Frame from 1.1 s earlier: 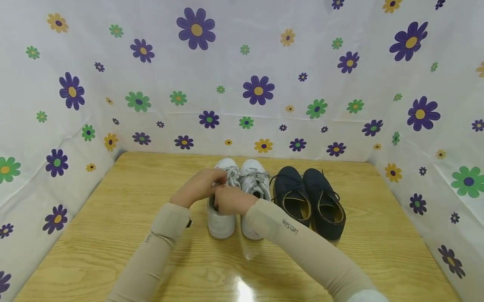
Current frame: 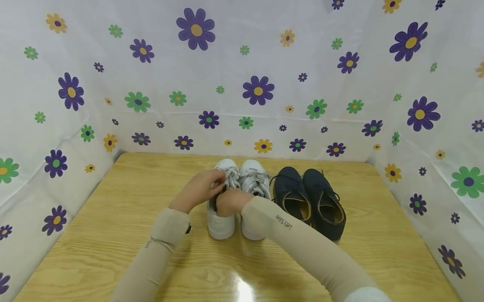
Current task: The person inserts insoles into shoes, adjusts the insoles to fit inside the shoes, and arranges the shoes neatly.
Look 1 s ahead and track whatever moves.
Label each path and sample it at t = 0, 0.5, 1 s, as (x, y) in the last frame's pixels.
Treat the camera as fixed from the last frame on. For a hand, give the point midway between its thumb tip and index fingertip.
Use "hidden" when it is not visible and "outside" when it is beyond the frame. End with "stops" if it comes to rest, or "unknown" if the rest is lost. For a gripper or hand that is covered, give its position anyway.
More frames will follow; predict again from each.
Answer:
left hand: (217, 183) (217, 181) (207, 187)
right hand: (215, 207) (223, 184) (232, 182)

